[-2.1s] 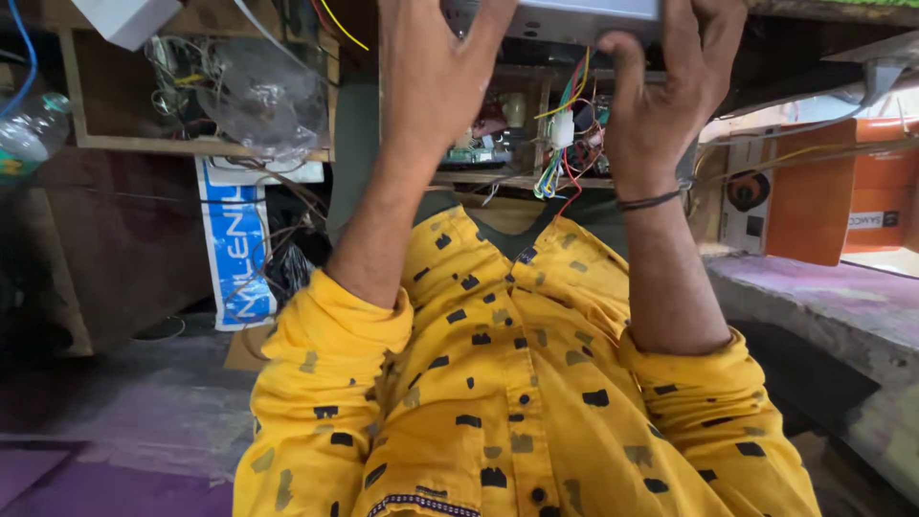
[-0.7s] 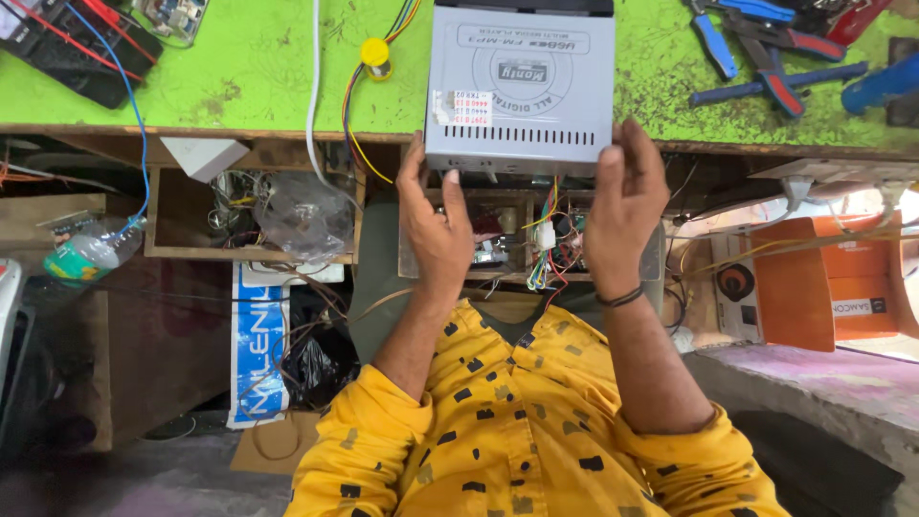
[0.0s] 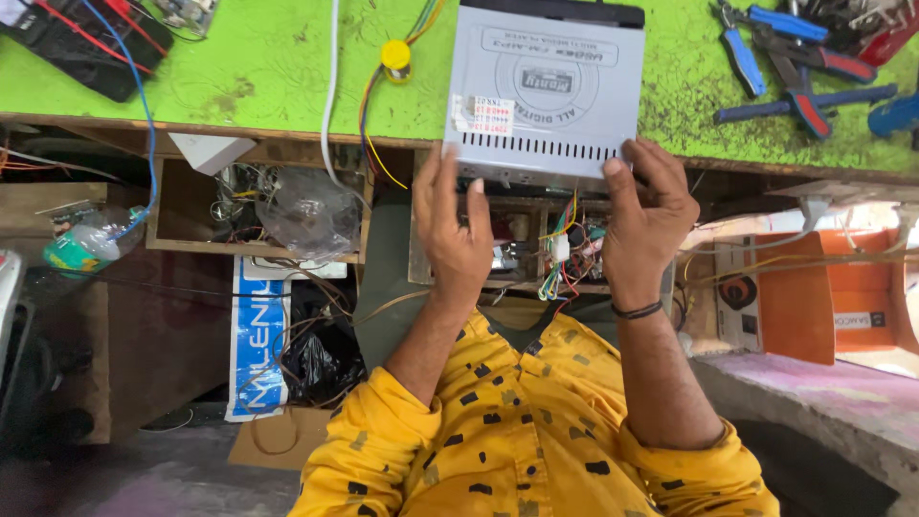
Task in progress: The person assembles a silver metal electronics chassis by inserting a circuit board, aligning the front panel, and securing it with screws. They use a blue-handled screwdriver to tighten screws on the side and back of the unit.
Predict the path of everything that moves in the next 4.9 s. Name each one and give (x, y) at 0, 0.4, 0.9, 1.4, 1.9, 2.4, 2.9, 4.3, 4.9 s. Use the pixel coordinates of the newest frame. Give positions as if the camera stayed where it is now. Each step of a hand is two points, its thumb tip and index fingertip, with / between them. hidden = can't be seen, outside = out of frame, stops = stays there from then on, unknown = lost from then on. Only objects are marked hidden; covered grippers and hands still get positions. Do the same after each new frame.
silver metal media player chassis: (543, 89) (547, 100) (549, 93) (551, 75) (552, 77) (553, 75) (556, 69) (548, 72) (551, 75)
left hand: (474, 185)/(441, 146) (497, 190)/(458, 157) (527, 193)/(471, 159) (520, 182)/(448, 139) (509, 184)/(464, 139) (517, 171)/(460, 132) (519, 180)/(447, 143) (485, 176)/(458, 159) (492, 169)/(460, 140)
right hand: (612, 166)/(627, 146) (611, 171)/(628, 147) (580, 182)/(628, 150) (592, 171)/(635, 137) (594, 169)/(635, 139) (586, 169)/(629, 140) (590, 166)/(631, 140) stops

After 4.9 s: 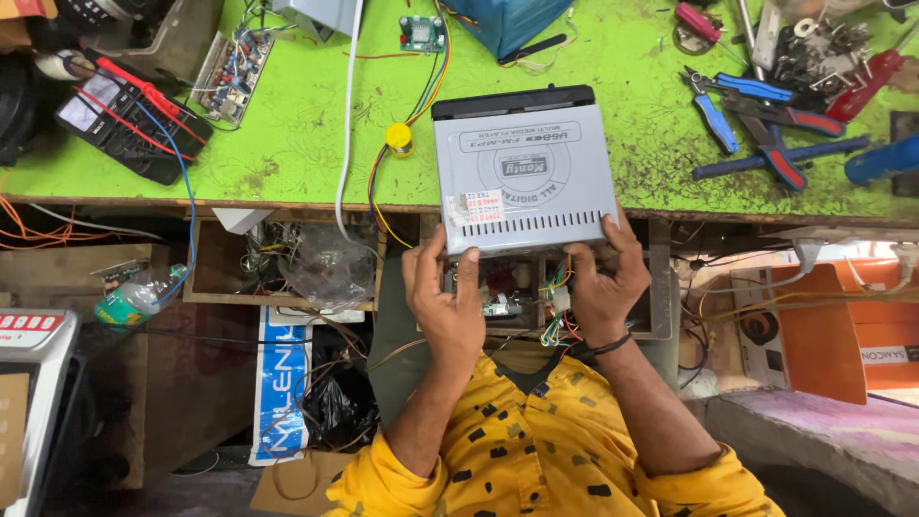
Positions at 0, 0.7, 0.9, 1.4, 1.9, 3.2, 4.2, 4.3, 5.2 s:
silver metal media player chassis: (524, 169) (505, 168) (506, 167) (530, 168) (537, 172) (523, 157) (522, 125) (515, 118) (509, 82)
left hand: (474, 254)/(446, 229) (449, 257)/(419, 228) (453, 253)/(426, 227) (475, 258)/(449, 236) (494, 283)/(453, 256) (455, 253)/(443, 239) (480, 223)/(445, 223) (481, 213)/(442, 214) (475, 183)/(442, 171)
right hand: (572, 242)/(604, 219) (805, 258)/(855, 251) (820, 244)/(870, 210) (574, 264)/(617, 204) (585, 250)/(619, 214) (573, 230)/(613, 188) (586, 204)/(621, 161) (582, 199)/(621, 153) (601, 153)/(640, 101)

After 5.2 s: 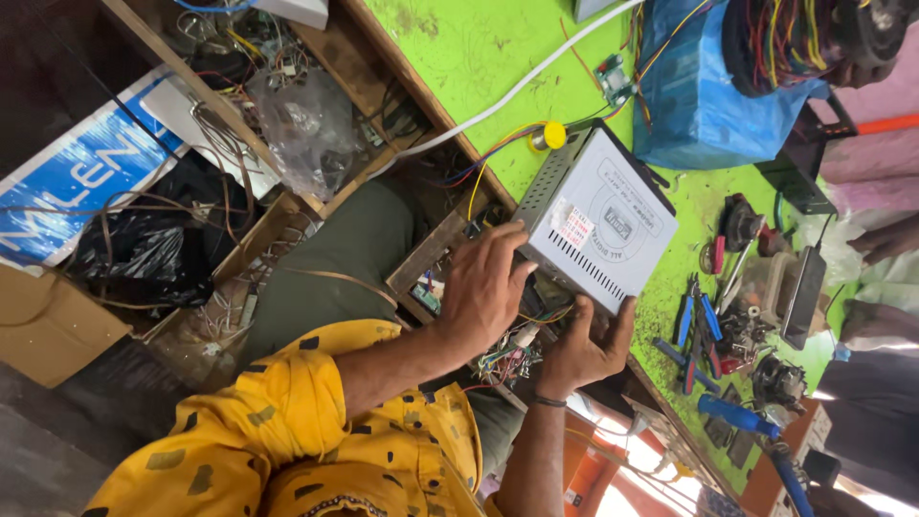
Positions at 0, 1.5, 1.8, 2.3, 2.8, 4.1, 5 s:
silver metal media player chassis: (596, 218) (616, 224) (608, 227) (608, 227) (607, 230) (613, 235) (608, 223)
left hand: (531, 263)/(522, 237) (557, 222)/(524, 213) (545, 192)/(508, 218) (547, 190)/(510, 224) (550, 202)/(519, 233) (549, 226)/(546, 226) (522, 221)/(548, 180)
right hand: (584, 301)/(631, 296) (599, 309)/(624, 301) (613, 312)/(625, 294) (617, 311)/(622, 293) (618, 310)/(621, 294) (623, 314)/(626, 292) (623, 316)/(635, 291)

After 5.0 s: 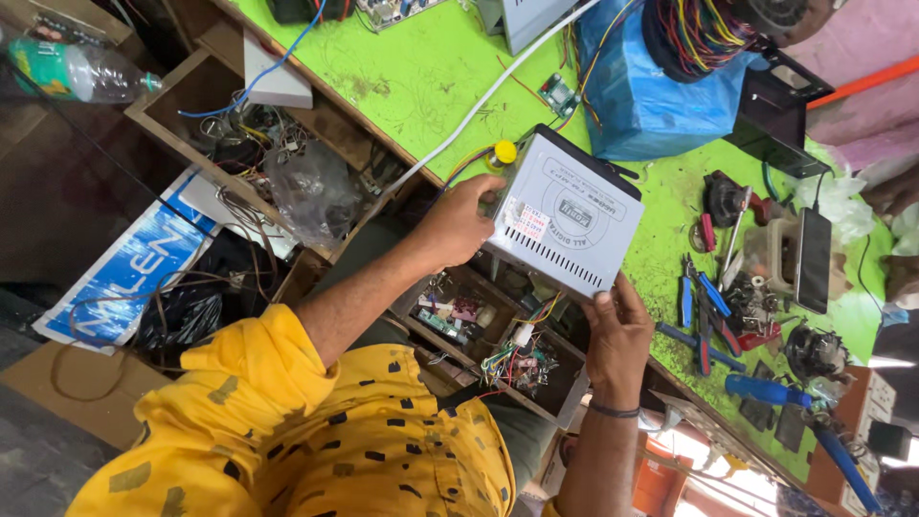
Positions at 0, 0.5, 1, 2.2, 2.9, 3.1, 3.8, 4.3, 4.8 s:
silver metal media player chassis: (567, 211) (576, 213) (570, 203) (565, 205) (568, 182) (563, 170) (499, 234) (471, 219) (451, 241)
left hand: (488, 223)/(504, 184) (496, 232)/(522, 200) (486, 222)/(503, 185) (527, 243)/(492, 204) (510, 214)/(503, 160) (512, 204)/(509, 141) (424, 195)/(422, 189) (408, 195)/(416, 174) (355, 200)/(399, 172)
right hand: (602, 293)/(613, 270) (593, 300)/(613, 269) (600, 291)/(615, 265) (582, 285)/(596, 266) (592, 253)/(618, 236) (557, 250)/(608, 216) (554, 305)/(593, 274) (511, 310)/(541, 280) (479, 347)/(490, 301)

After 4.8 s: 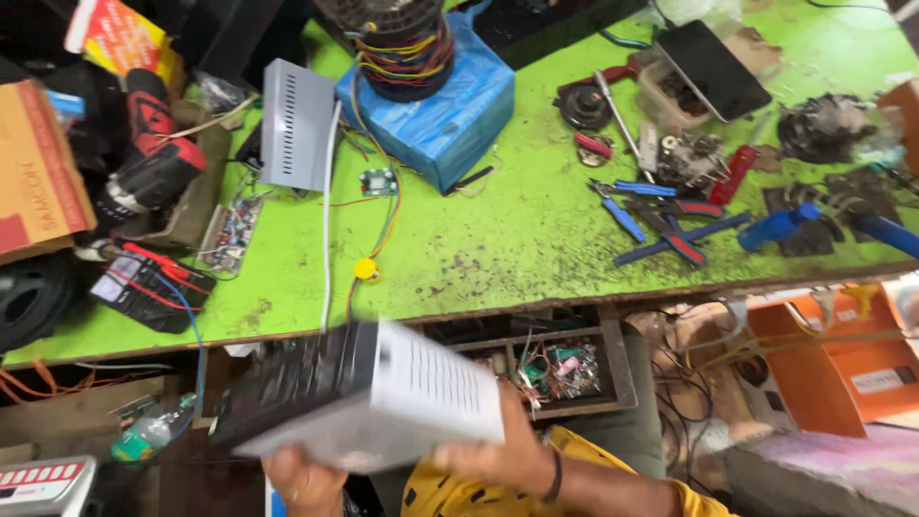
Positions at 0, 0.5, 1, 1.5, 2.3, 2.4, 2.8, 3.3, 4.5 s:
silver metal media player chassis: (362, 398) (332, 437) (291, 461) outside (319, 510) (331, 472) (322, 399) (477, 255) (465, 232)
left hand: (261, 449)/(286, 390) (237, 505)/(271, 467) outside/(204, 503) (194, 493)/(229, 505) (203, 513)/(237, 497) (217, 516)/(260, 486) (326, 464)/(301, 362) (529, 283)/(497, 219) (530, 251)/(491, 206)
right hand: (448, 456)/(441, 403) (418, 515)/(416, 454) outside/(409, 457) outside outside/(426, 478) outside/(434, 450) (475, 434)/(465, 385) (729, 244)/(738, 241) (528, 225)/(531, 214)

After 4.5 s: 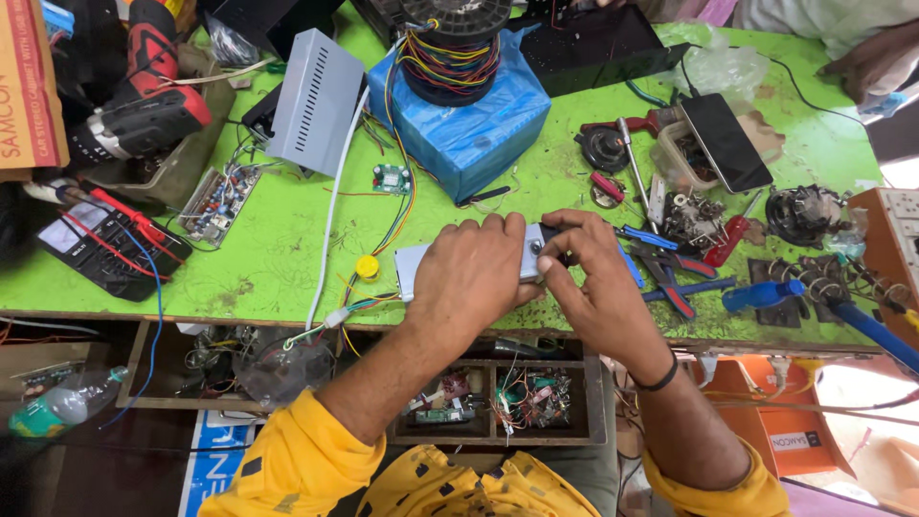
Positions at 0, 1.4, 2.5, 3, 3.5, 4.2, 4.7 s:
right hand: (542, 268)/(547, 258) (546, 271)/(546, 263) (536, 274)/(549, 264) (542, 279)/(550, 267) (533, 287)/(545, 272) (529, 297)/(554, 276) (527, 294)/(551, 275)

